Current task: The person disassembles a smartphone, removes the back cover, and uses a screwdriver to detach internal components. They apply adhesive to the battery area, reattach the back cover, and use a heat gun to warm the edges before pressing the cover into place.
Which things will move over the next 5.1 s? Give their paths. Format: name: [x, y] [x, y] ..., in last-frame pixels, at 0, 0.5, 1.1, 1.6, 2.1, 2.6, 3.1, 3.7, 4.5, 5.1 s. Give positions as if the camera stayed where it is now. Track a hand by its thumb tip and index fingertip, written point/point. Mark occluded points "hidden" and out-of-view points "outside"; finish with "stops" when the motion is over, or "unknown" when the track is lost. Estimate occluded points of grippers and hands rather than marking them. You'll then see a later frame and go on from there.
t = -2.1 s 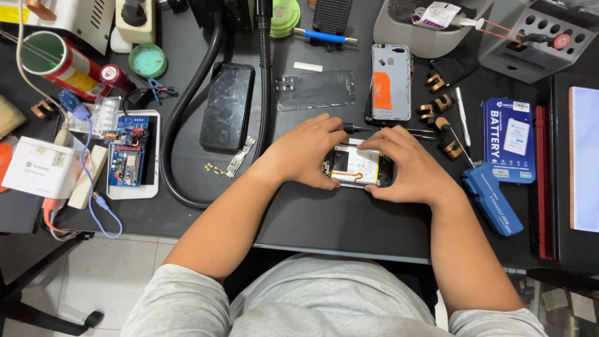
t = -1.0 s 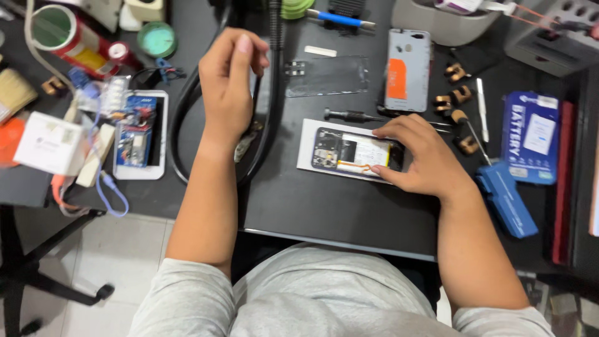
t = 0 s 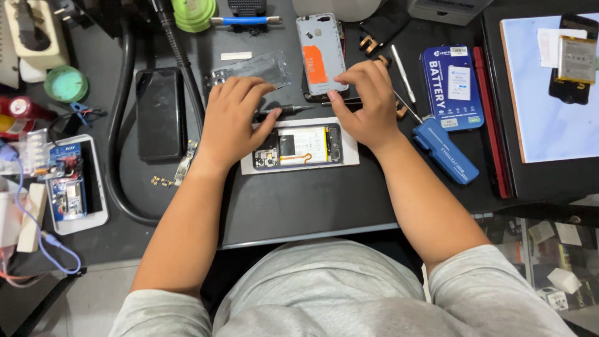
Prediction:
white and purple glue tube: hidden hidden outside [343, 52] [316, 103] [292, 119] [299, 121] [318, 109] [308, 120] [334, 99]
left hand: [277, 112]/[271, 88] [293, 115]/[289, 100] [282, 103]/[276, 90] [289, 104]/[276, 75] [296, 112]/[300, 89] [272, 94]/[288, 95] [278, 99]/[286, 94] [287, 117]/[286, 105] [285, 110]/[271, 127] [240, 85]/[240, 106]
right hand: [333, 91]/[340, 82] [332, 89]/[338, 84] outside [378, 31]/[376, 12] [318, 111]/[316, 86] [311, 143]/[306, 122] [310, 144]/[311, 129] [318, 115]/[310, 107] [312, 127]/[304, 110] [331, 107]/[328, 90]

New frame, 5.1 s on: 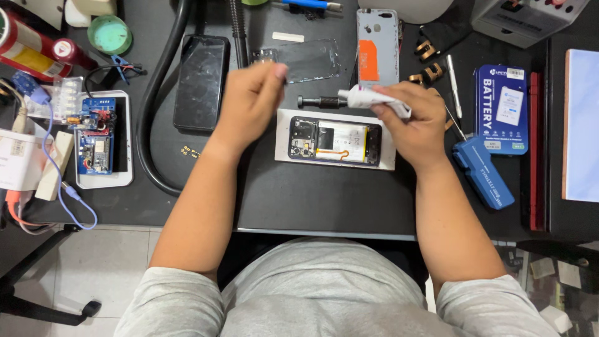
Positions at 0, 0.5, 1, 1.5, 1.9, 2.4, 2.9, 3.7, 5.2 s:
white and purple glue tube: [376, 99] [350, 113] [337, 112] [337, 112] [340, 112] [345, 112] [354, 114] [366, 116] [392, 120]
left hand: [285, 68]/[279, 90] [298, 141]/[277, 96] [302, 165]/[297, 103] [303, 164]/[298, 103] [303, 165]/[298, 103] [302, 165]/[296, 103] [302, 164]/[295, 104] stops
right hand: [370, 108]/[372, 89] [349, 117]/[344, 100] [340, 115]/[334, 103] [340, 114]/[334, 103] [341, 114]/[336, 104] [347, 115]/[343, 104] [356, 117]/[352, 106] [368, 118]/[364, 108] [395, 123]/[389, 115]

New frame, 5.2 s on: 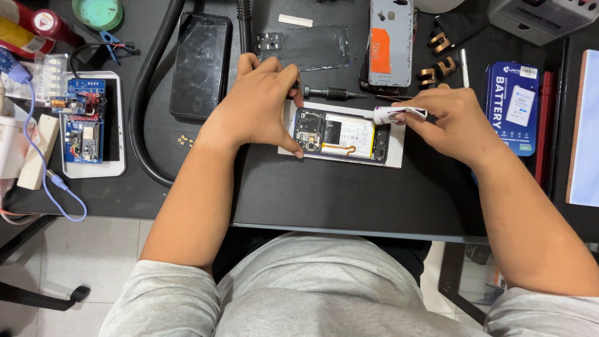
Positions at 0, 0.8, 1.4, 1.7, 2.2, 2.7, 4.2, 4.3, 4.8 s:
white and purple glue tube: [398, 114] [415, 119] [424, 127] [423, 131] [421, 142] [423, 147] [420, 164] [419, 165] [352, 164]
left hand: [299, 157]/[295, 96] [297, 157]/[293, 98] [297, 158]/[292, 97] [297, 157]/[292, 97] [297, 157]/[292, 96] [297, 156]/[292, 95] [297, 154]/[293, 93] [298, 154]/[293, 93] [307, 117]/[294, 93]
right hand: [400, 118]/[395, 109] [416, 123]/[415, 109] [427, 132]/[423, 117] [425, 137]/[422, 122] [423, 146]/[419, 131] [426, 152]/[421, 137] [423, 171]/[417, 155] [423, 171]/[417, 154] [357, 171]/[355, 154]

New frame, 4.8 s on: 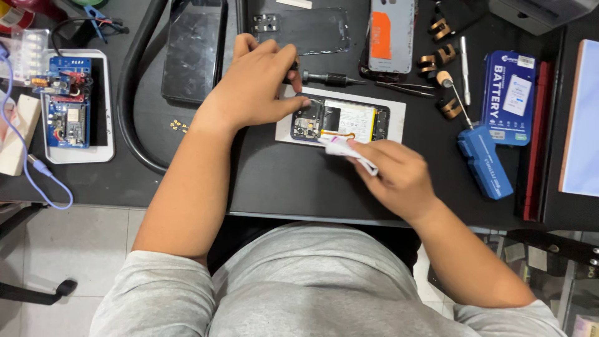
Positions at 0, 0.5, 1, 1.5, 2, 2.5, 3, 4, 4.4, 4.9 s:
white and purple glue tube: [349, 153] [328, 150] [335, 151] [345, 153] [355, 155] [366, 156] [379, 157] [397, 162] [405, 164] [414, 164]
right hand: [354, 160]/[353, 143] [331, 158]/[329, 141] [339, 159]/[335, 142] [349, 160]/[346, 144] [358, 162]/[355, 146] [367, 163]/[366, 148] [381, 164]/[379, 148] [399, 167]/[398, 152] [407, 169]/[406, 153] [415, 170]/[414, 153]

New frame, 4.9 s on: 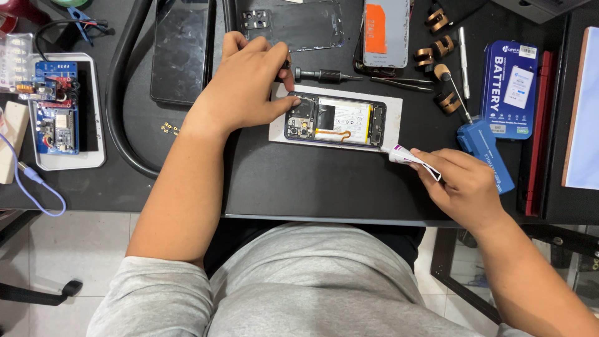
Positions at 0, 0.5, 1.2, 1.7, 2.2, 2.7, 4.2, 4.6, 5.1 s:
white and purple glue tube: [413, 160] [432, 148] [332, 100] [330, 102] [327, 109] [327, 116] [324, 139] [322, 142] [341, 121]
left hand: [294, 102]/[282, 77] [294, 87]/[281, 68] [278, 44]/[268, 29] [281, 45]/[273, 28] [280, 44]/[270, 27] [279, 45]/[269, 19] [277, 42]/[267, 18] [276, 46]/[267, 28] [280, 49]/[276, 49]
right hand: [414, 166]/[413, 149] [425, 149]/[431, 132] [334, 106]/[332, 90] [334, 109]/[329, 93] [331, 115]/[327, 100] [332, 124]/[327, 108] [330, 147]/[324, 130] [328, 152]/[322, 133] [345, 127]/[347, 110]

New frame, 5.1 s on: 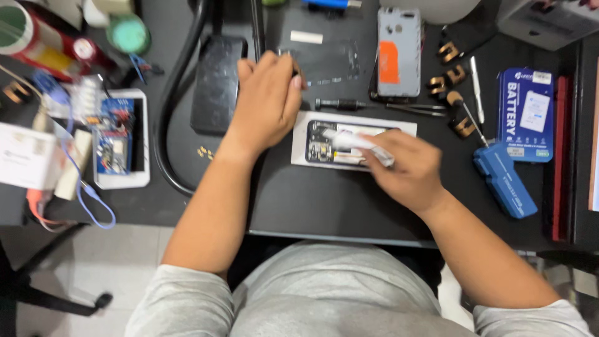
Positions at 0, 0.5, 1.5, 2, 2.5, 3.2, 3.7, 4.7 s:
white and purple glue tube: [358, 144] [340, 106] [332, 97] [327, 106] [347, 137] [350, 131] stops
small black glue cap: hidden hidden hidden [360, 105] [395, 138] [400, 129] stops
left hand: [302, 81]/[299, 81] [342, 123]/[351, 130] [343, 132]/[338, 123] [341, 121]/[326, 86] [364, 141]/[357, 126] [370, 134]/[362, 117] stops
right hand: [362, 150]/[363, 134] [334, 130]/[352, 100] [342, 134]/[338, 120] [363, 111]/[371, 101] [386, 143]/[398, 133] [391, 133]/[403, 123] [393, 133]/[405, 123] [396, 132]/[405, 123]

